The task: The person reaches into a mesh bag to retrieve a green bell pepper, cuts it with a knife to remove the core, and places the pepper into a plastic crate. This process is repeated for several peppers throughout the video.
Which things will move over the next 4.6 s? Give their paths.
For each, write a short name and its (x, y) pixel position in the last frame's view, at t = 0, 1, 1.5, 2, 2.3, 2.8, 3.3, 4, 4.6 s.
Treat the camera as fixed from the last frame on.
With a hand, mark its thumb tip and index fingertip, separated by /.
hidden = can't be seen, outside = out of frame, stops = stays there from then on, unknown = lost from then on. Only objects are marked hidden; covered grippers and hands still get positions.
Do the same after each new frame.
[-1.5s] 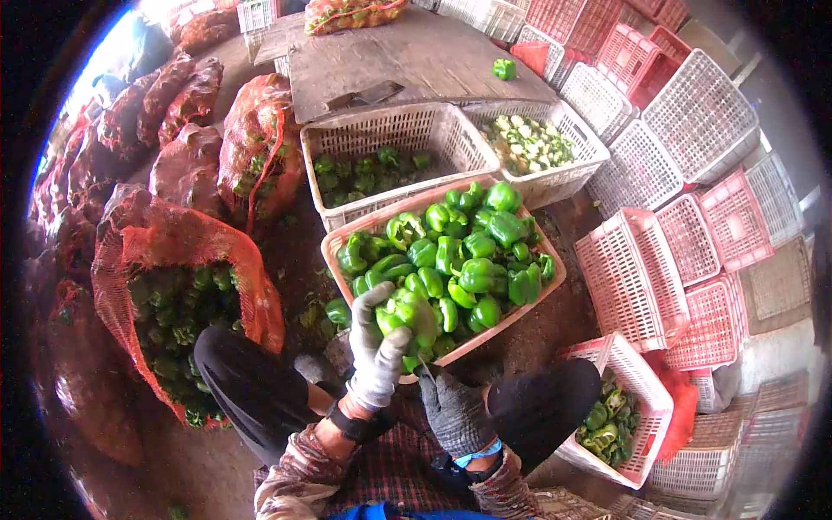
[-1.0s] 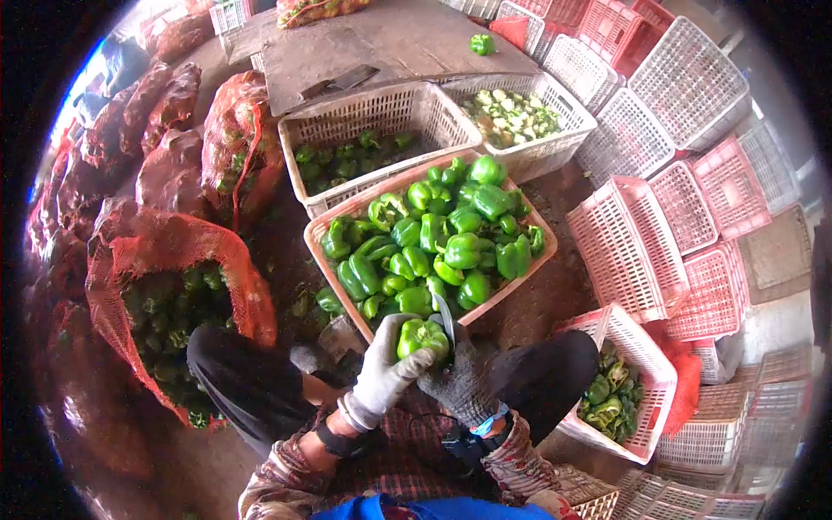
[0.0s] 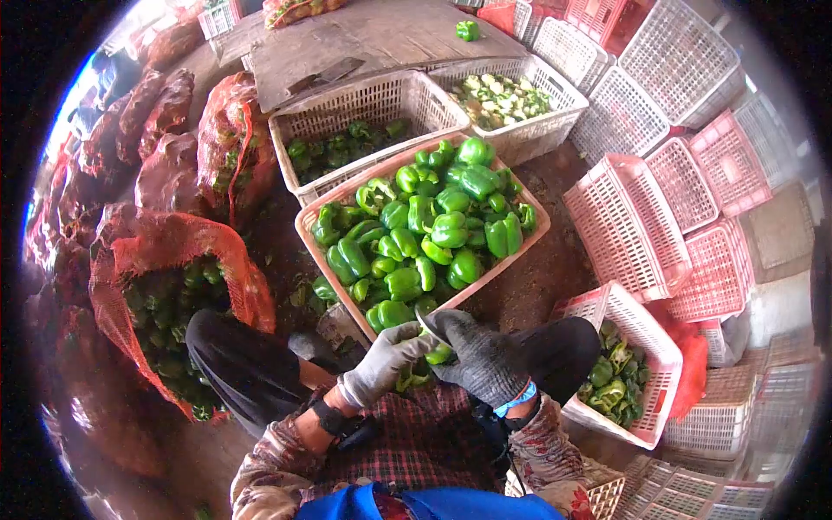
curved knife with wooden handle: (428, 326) (623, 383) (681, 396) (616, 319) (523, 287) (432, 289) (410, 303) (398, 333) (397, 324)
green bell pepper: (429, 356) (448, 362) (669, 374) hidden hidden hidden hidden hidden hidden
green bell pepper: hidden hidden hidden hidden (446, 227) (382, 289) (377, 322) stops
left hand: (424, 335)/(435, 335) (436, 328)/(440, 325) (607, 179)/(615, 216) (475, 248)/(479, 208) (453, 231)/(435, 205) (389, 307)/(379, 268) (375, 320)/(364, 289) (376, 354)/(371, 311) (373, 340)/(372, 312)
right hand: (437, 365)/(438, 315) (440, 383)/(466, 347) (670, 377)/(682, 376) (592, 338)/(587, 322) (503, 300)/(494, 290) (401, 310)/(420, 264) (392, 331)/(396, 303) (380, 356)/(389, 317) (381, 351)/(394, 322)

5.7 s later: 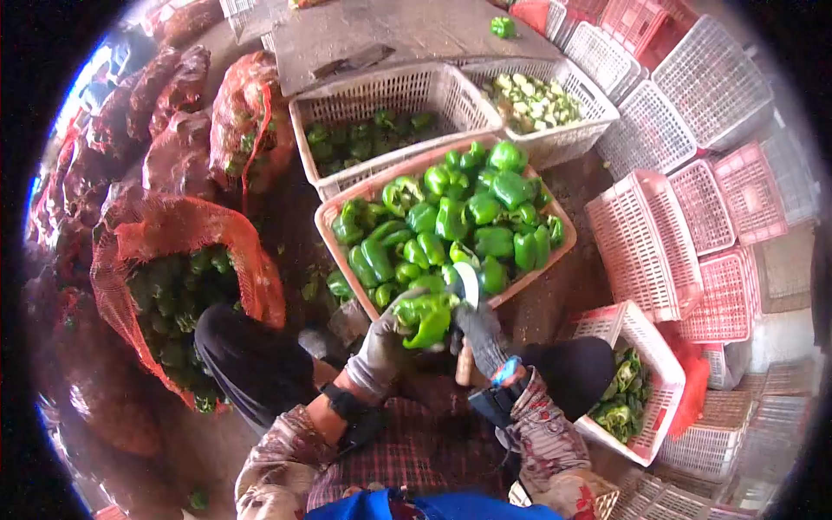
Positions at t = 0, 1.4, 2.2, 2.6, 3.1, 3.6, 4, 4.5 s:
curved knife with wooden handle: (469, 289) hidden (449, 309) (479, 282) hidden hidden hidden hidden
green bell pepper: (425, 318) (412, 298) (423, 323) (432, 290) hidden hidden hidden hidden
left hand: (412, 325)/(427, 291) (375, 278)/(406, 271) (423, 333)/(414, 297) (404, 290)/(407, 265) (394, 249)/(386, 209) (171, 311)/(172, 303) (203, 346)/(201, 340) (155, 267)/(160, 289)
right hand: (452, 309)/(450, 302) (640, 346)/(644, 334) (425, 334)/(437, 302) (447, 305)/(451, 296) (435, 205)/(440, 188) (359, 207)/(368, 214) (375, 205)/(382, 213) (378, 204)/(385, 203)

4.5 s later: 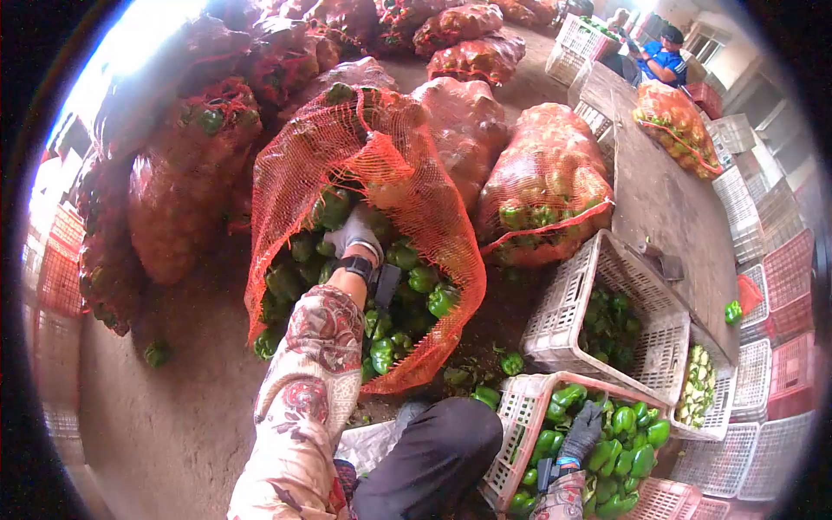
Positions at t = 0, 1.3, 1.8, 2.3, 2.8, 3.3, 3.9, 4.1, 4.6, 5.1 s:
large green bell pepper: hidden outside outside outside (610, 518) outside outside outside (611, 518) hidden
left hand: (363, 208)/(339, 223) outside/(601, 498) outside/(605, 498) outside/(582, 517) outside/(617, 502) outside/(622, 509) outside/(625, 509) outside/(615, 519) (630, 501)/(626, 503) (614, 424)/(630, 403)
right hand: (588, 405)/(587, 403) outside outside/(604, 517) outside outside (636, 487)/(645, 476) outside/(617, 519) outside/(599, 519) outside outside

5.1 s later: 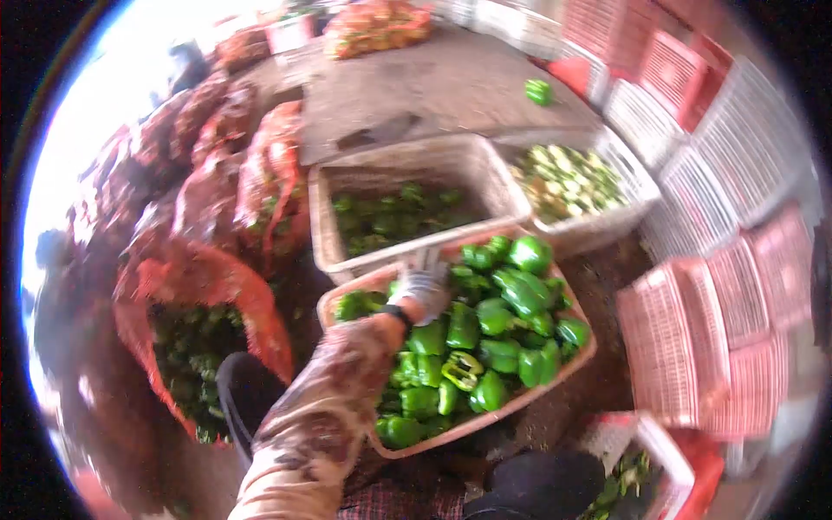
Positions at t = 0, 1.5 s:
left hand: (444, 292)/(445, 259) (205, 383)/(244, 336)
right hand: (659, 436)/(675, 427) (284, 400)/(288, 389)

